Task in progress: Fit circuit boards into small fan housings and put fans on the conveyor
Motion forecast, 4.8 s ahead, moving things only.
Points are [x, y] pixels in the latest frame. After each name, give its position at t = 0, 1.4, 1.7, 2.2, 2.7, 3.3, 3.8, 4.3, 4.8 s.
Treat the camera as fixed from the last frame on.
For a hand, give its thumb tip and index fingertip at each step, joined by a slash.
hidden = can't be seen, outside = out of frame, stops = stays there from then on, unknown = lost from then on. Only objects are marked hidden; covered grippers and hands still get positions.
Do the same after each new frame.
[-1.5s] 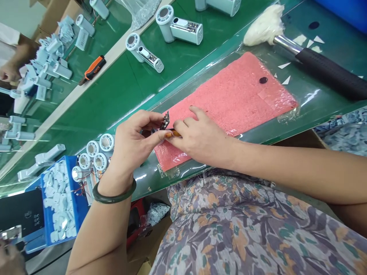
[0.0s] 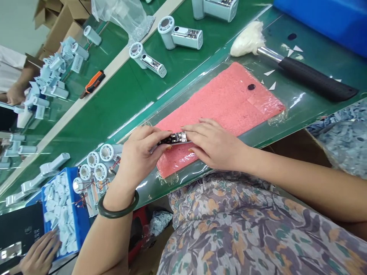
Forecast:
light blue fan housing: [169, 140] [174, 140] [172, 140] [162, 142] [151, 144] [127, 151] [119, 149] stops
black circuit board: [174, 138] [179, 138] [178, 138] [173, 141] [162, 146] [136, 156] [127, 153] stops
light blue fan housing with orange battery: [109, 159] [109, 159] [109, 159] [109, 159] [109, 159] [109, 159] [109, 159] [109, 159] [125, 174]
left hand: [170, 143]/[173, 135] [174, 143]/[176, 137] [173, 143]/[176, 136] [155, 155]/[138, 134] [134, 175]/[122, 174] [127, 186]/[114, 181] [127, 178]/[118, 168] [126, 193]/[123, 181] [102, 194]/[112, 183]
right hand: [191, 146]/[182, 138] [197, 139]/[187, 134] [201, 140]/[188, 136] [183, 144]/[181, 137] [169, 149]/[170, 148] [143, 166]/[133, 146] [135, 178]/[136, 165] [143, 185]/[136, 182] [125, 165]/[118, 169]

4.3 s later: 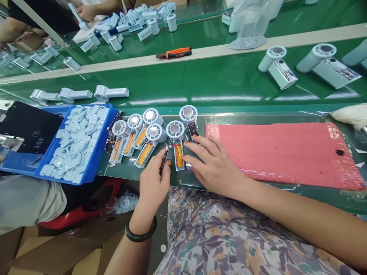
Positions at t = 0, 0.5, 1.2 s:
left hand: [167, 162]/[168, 149] [154, 150]/[164, 146] [181, 138]/[178, 135]
right hand: [192, 166]/[183, 159] [183, 138]/[171, 136] [183, 125]/[176, 128]

